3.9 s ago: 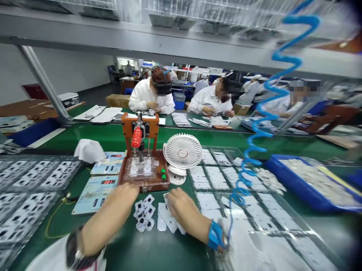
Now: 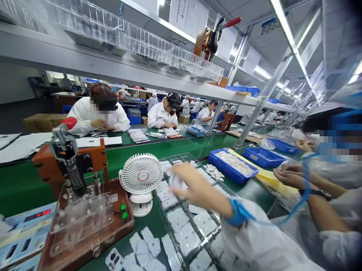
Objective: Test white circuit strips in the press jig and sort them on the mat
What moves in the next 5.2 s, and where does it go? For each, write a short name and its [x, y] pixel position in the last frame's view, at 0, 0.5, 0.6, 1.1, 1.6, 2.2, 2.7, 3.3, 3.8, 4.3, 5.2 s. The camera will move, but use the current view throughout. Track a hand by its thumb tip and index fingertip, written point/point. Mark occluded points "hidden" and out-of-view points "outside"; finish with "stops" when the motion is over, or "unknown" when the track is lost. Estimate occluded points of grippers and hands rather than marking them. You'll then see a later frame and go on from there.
pair of white circuit strips: [176, 183] [191, 160] [190, 163] stops
white circuit strip with black cutouts: hidden hidden hidden outside outside outside [29, 254] [30, 254] [74, 227] [75, 221] [75, 223]
white circuit strip with black cutouts: hidden hidden hidden outside outside [102, 270] [97, 226] [103, 215] [100, 211] [99, 210] [97, 212]
right hand: [169, 193]/[167, 174] [185, 155]/[189, 151] [184, 152]/[188, 149] [174, 227]/[170, 228] outside [95, 267]/[91, 247] [101, 223]/[103, 222] [93, 234]/[96, 220] [95, 226]/[93, 208] [94, 225]/[92, 205] [98, 219]/[93, 211]

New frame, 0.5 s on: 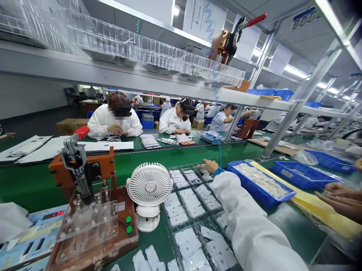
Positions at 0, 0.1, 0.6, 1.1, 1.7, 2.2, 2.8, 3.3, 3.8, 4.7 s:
white circuit strip with black cutouts: hidden hidden outside outside outside [35, 259] [37, 258] [79, 235] [81, 228] [81, 230]
white circuit strip with black cutouts: hidden hidden outside outside outside [100, 239] [107, 225] [105, 220] [104, 219] [102, 221]
right hand: [198, 165]/[202, 161] [197, 162]/[202, 159] [180, 260]/[176, 258] outside outside/[91, 262] [103, 237]/[105, 236] [95, 246]/[100, 230] [99, 236]/[99, 216] [98, 235]/[98, 213] [102, 230]/[98, 219]

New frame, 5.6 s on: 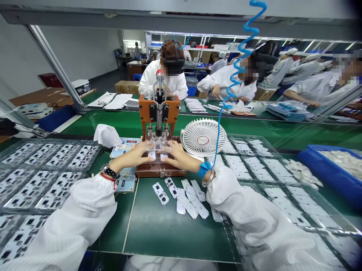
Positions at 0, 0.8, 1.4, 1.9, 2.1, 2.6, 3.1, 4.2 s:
red press lever handle: [160, 73] [160, 73] [160, 73] [160, 73] [158, 73] [159, 61] [157, 123] [157, 123]
left hand: [155, 159]/[159, 148] [161, 158]/[164, 148] [164, 158]/[167, 149] [166, 157]/[168, 148] [166, 157]/[169, 148] [166, 165]/[168, 153] [127, 181]/[131, 156] [122, 190]/[130, 159]
right hand: [161, 160]/[157, 152] [165, 155]/[161, 148] [181, 140]/[175, 140] [169, 55]/[169, 61] [153, 57]/[156, 67] [153, 54]/[149, 53] [162, 133]/[145, 124] [156, 193]/[155, 192]

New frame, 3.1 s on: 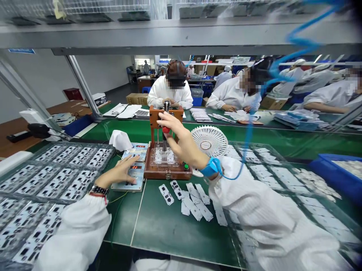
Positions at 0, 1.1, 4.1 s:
left hand: [136, 182]/[140, 159] [131, 189]/[139, 162] [356, 185]/[283, 135]
right hand: [169, 136]/[156, 128] [163, 188]/[162, 189] unknown

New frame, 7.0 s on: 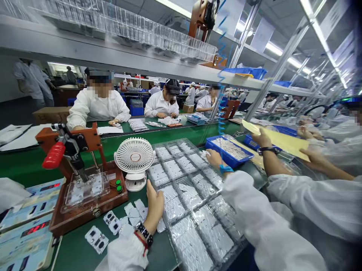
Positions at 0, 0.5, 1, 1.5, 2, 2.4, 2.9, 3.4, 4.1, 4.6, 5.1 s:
red press lever handle: [54, 155] [54, 155] [54, 155] [54, 155] [54, 155] [51, 165] [39, 106] [61, 109] stops
clear plastic compartment tray: [193, 192] [185, 186] [185, 192] [169, 203] stops
white circuit strip with black cutouts: [76, 193] [76, 193] [76, 193] [76, 193] [76, 193] [76, 193] [76, 193] [76, 193] [78, 194] [125, 200] [190, 250]
white circuit strip with black cutouts: [97, 184] [97, 184] [97, 184] [97, 184] [97, 184] [97, 184] [97, 184] [97, 184] [95, 190] [129, 201] [192, 247]
left hand: [158, 191]/[148, 179] [154, 191]/[150, 183] [155, 193]/[152, 181] [156, 214]/[160, 202] [150, 242]/[150, 215] [128, 247]/[125, 217] [126, 254]/[126, 216] [121, 253]/[124, 219] [116, 254]/[119, 221] [114, 244]/[118, 220] [115, 245]/[119, 221]
right hand: [207, 154]/[206, 153] [196, 151]/[198, 150] [183, 163]/[180, 158] [173, 184]/[168, 181] [149, 179]/[140, 176] [37, 180]/[30, 167] [15, 91]/[22, 98] [108, 164]/[104, 167] [74, 203]/[68, 198] [119, 213]/[119, 196] [184, 257]/[186, 252]

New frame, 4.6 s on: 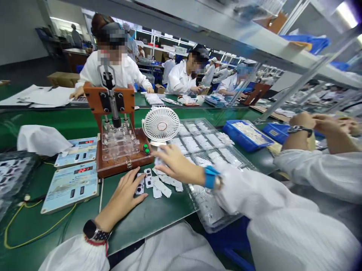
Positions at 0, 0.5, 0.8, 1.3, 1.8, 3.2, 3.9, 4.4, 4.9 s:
white circuit strip with black cutouts: [158, 159] [212, 203] [212, 208] [213, 213] [213, 213] hidden hidden hidden hidden
white circuit strip with black cutouts: [161, 160] [214, 200] [213, 203] [201, 192] [201, 193] hidden hidden hidden hidden
white circuit strip with black cutouts: [140, 184] [140, 184] [140, 184] [140, 184] [140, 184] [123, 184] [129, 190] [109, 168] [114, 147]
white circuit strip with black cutouts: [148, 178] [148, 178] [148, 178] [148, 178] [148, 178] [140, 178] [142, 184] [136, 145] [128, 145]
left hand: [144, 191]/[146, 175] [145, 191]/[147, 176] [146, 191]/[146, 176] [145, 191]/[146, 176] [146, 191]/[146, 175] [122, 172]/[123, 182] [133, 202]/[134, 175] [115, 172]/[115, 154] [117, 151]/[113, 144]
right hand: [155, 167]/[151, 155] [209, 205]/[207, 204] [206, 206]/[207, 209] [201, 194]/[204, 201] [215, 212]/[201, 199] [137, 171]/[139, 177] [143, 199]/[135, 180] [136, 155]/[129, 145] [126, 152]/[122, 141]

